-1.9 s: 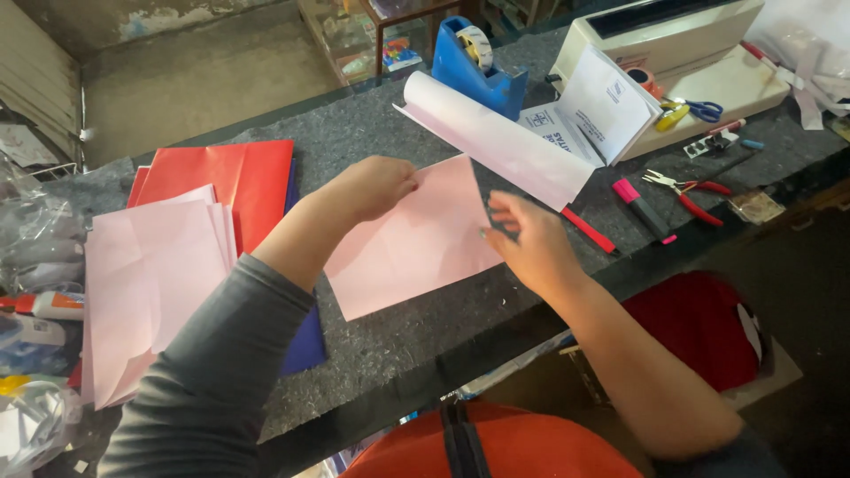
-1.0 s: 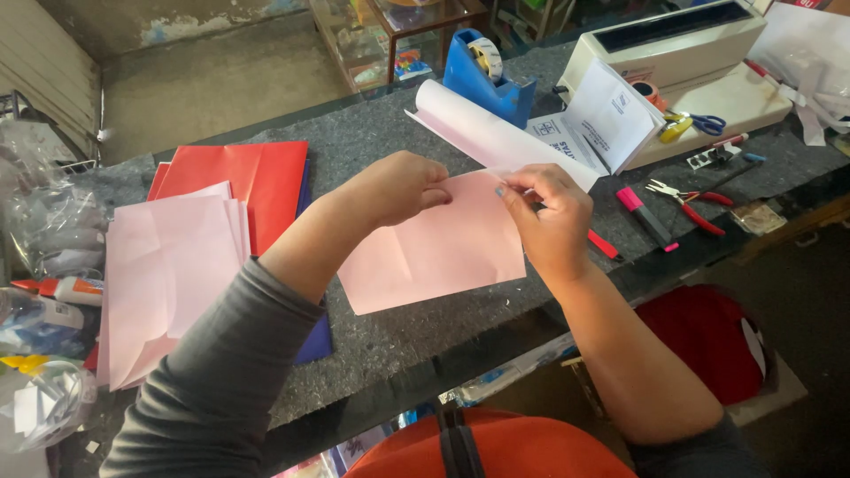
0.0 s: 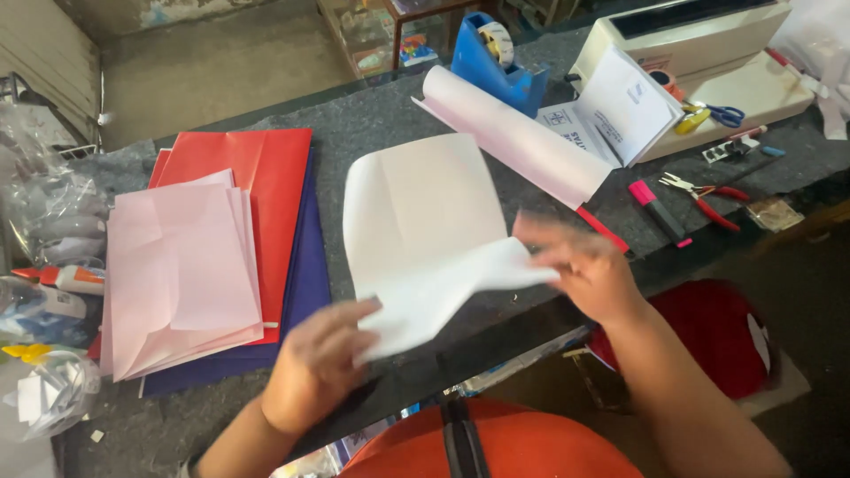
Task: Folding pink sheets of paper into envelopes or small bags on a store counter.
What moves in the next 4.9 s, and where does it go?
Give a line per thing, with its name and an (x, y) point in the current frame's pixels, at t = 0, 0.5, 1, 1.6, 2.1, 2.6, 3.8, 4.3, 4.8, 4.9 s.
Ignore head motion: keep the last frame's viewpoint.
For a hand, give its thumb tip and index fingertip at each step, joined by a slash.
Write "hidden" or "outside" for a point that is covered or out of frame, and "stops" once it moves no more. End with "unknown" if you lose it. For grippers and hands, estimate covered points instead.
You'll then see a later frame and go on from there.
left hand: (366, 356)/(366, 333) (388, 364)/(390, 343) (375, 309)/(360, 305) (491, 319)/(476, 268) (504, 334)/(478, 268) (503, 338)/(476, 269) (513, 348)/(480, 271) (499, 356)/(469, 278) (429, 415)/(385, 315) (423, 402)/(372, 311)
right hand: (534, 274)/(532, 265) (545, 299)/(546, 299) (516, 259)/(522, 240) (511, 262)/(514, 247) (509, 259)/(505, 240) (509, 260)/(505, 240) (507, 261)/(506, 229) (488, 349)/(493, 276) (487, 354)/(500, 272) (484, 355)/(499, 277)

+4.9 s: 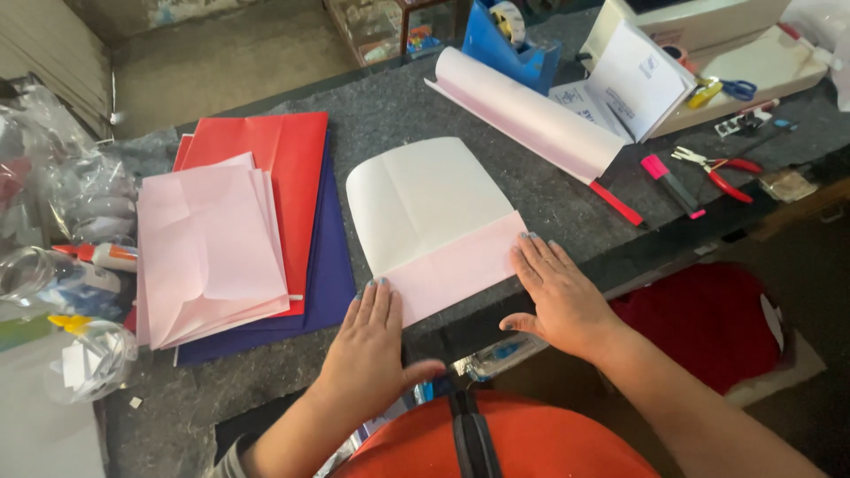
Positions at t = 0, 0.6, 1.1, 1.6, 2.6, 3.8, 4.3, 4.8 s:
pink paper sheet with white back, folded into flaps: (434, 228) (435, 235) (442, 232) (439, 206) (439, 217) (444, 243) (446, 238) (446, 232)
left hand: (442, 368)/(391, 283) (377, 216)/(344, 211) (390, 213)/(342, 183) (369, 192)/(373, 185) (364, 194)/(364, 196) (399, 216)/(399, 209) (401, 237)/(404, 239) (404, 247)/(407, 229)
right hand: (501, 324)/(516, 249) (477, 191)/(495, 169) (438, 177)/(421, 129) (475, 105)/(470, 76) (505, 167)/(504, 162) (495, 188)/(494, 185) (518, 189)/(521, 205) (507, 201)/(511, 212)

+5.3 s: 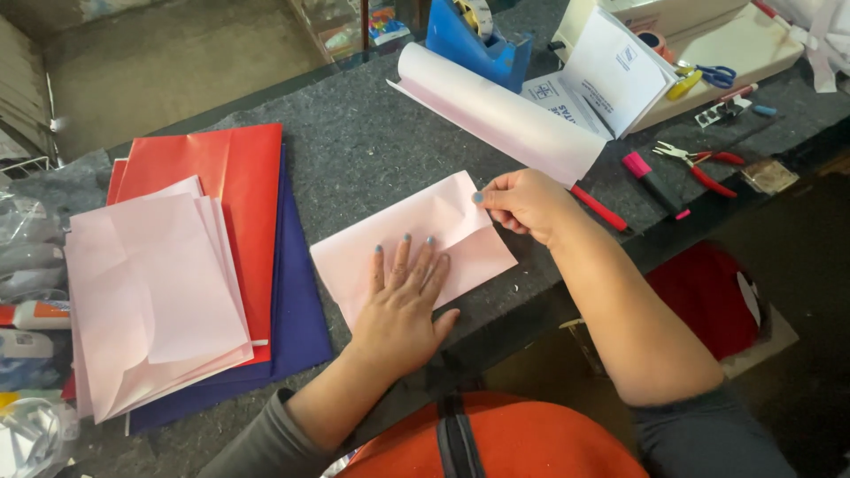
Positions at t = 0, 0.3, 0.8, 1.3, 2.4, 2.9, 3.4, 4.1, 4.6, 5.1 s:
left hand: (454, 315)/(445, 258) (455, 317)/(443, 260) (456, 316)/(442, 261) (434, 308)/(439, 277) (478, 276)/(474, 237) (476, 276)/(466, 235) (475, 274)/(465, 230) (472, 272)/(463, 229) (471, 273)/(463, 231) (473, 275)/(470, 231)
right hand: (478, 197)/(484, 206) (464, 191)/(466, 198) (461, 176)/(462, 192) (464, 190)/(470, 195) (464, 202)/(477, 208) (462, 202)/(475, 208) (462, 203)/(474, 209) (460, 203)/(474, 209) (473, 197)/(488, 186) (432, 255)/(443, 198)

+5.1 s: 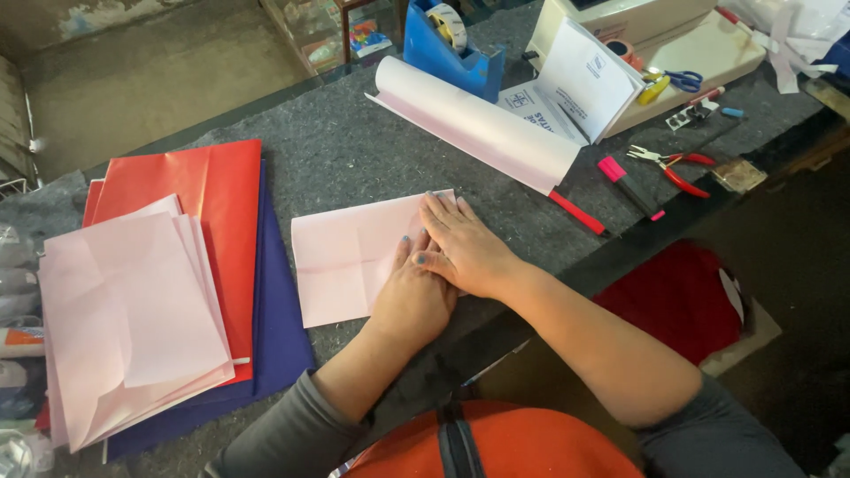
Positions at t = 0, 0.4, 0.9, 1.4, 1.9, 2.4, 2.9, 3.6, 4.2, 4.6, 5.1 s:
pink paper sheet with white back, folded into flaps: (382, 256) (386, 255) (384, 261) (389, 251) (394, 254) (396, 251) (396, 264) (259, 245) (125, 320) (146, 317) (146, 317)
left hand: (459, 280)/(454, 236) (453, 277)/(445, 244) (442, 275)/(435, 243) (475, 248)/(429, 200) (433, 237)/(390, 196) (371, 237)/(318, 199) (330, 255)/(313, 235) (197, 327)/(150, 282) (109, 401)/(101, 374) (166, 435)/(155, 406) (319, 423)/(304, 372)
right hand: (417, 261)/(426, 203) (426, 243)/(447, 191) (428, 229)/(429, 203) (429, 255)/(421, 206) (412, 259)/(433, 199) (420, 265)/(453, 190) (461, 256)/(486, 210) (464, 239)/(480, 214) (465, 245)/(481, 213) (471, 247)/(486, 215) (488, 167)/(493, 123)

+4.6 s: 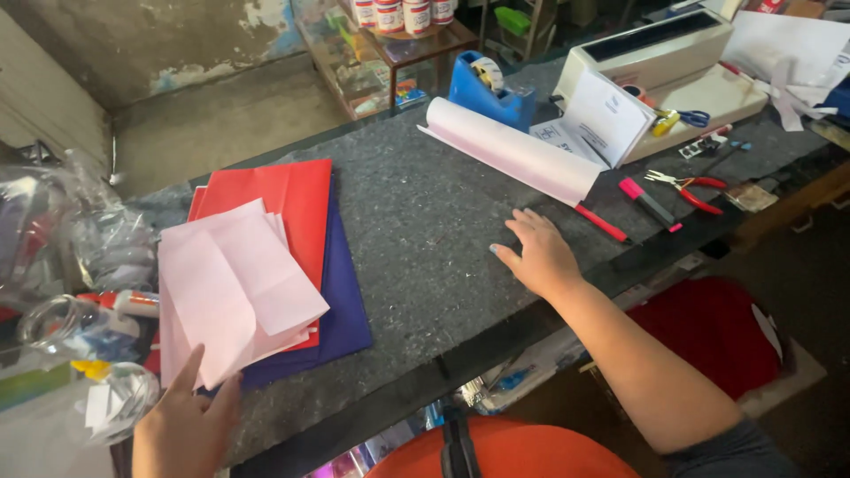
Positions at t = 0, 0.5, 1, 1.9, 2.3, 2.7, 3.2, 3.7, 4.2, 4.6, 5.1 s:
curled pink paper sheet with white back: (511, 150) (496, 155) (461, 156) (451, 142) (454, 121) (458, 185) (446, 247) (454, 257) (457, 259) (455, 268) (462, 270)
left hand: (231, 397)/(223, 371) (374, 371)/(362, 330) (462, 211)/(430, 206) (382, 167)/(400, 175) (364, 175)/(371, 168) (359, 215)/(371, 203) (399, 313)/(389, 327) (408, 252)/(376, 246) (454, 242)/(424, 212) (445, 237)/(421, 224) (449, 237)/(439, 234)
right hand: (497, 248)/(510, 221) (512, 182)/(516, 145) (499, 168)/(507, 125) (522, 145)/(518, 141) (530, 148)/(533, 157) (543, 179)/(537, 172) (518, 247)/(524, 258) (515, 254)/(526, 260) (521, 256)/(531, 259) (525, 254)/(534, 254) (534, 253)/(543, 252)

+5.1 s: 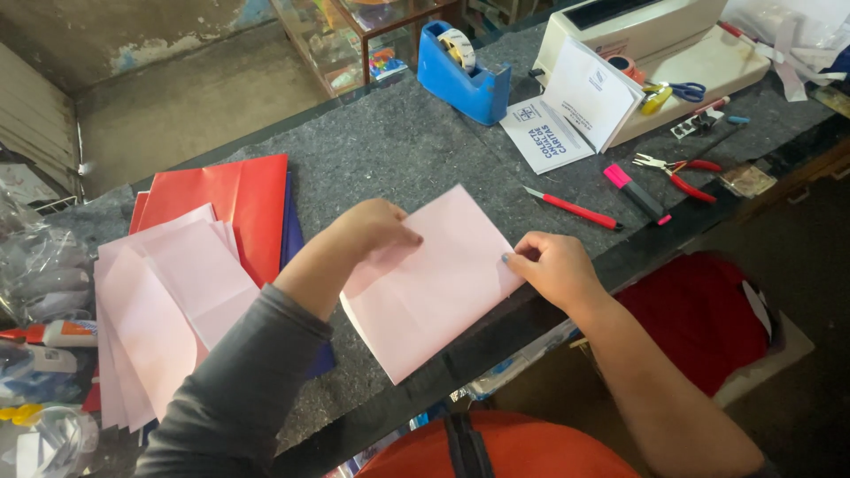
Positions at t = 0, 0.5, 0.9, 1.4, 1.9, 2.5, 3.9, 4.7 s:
curled pink paper sheet with white back: (432, 281) (453, 249) (450, 262) (459, 275) (462, 276) (398, 269) (420, 259) (407, 237)
left hand: (417, 246)/(408, 241) (430, 227)/(422, 214) (424, 250)/(425, 230) (420, 261)/(434, 247) (438, 262)/(437, 258) (405, 312)/(411, 278) (383, 293)/(415, 272) (374, 263)/(402, 259)
right hand: (509, 260)/(518, 257) (499, 205)/(503, 163) (504, 210)/(512, 196) (505, 221)/(516, 214) (506, 226)/(520, 216) (520, 255)/(508, 229) (478, 219)/(473, 180) (473, 190)/(469, 125)

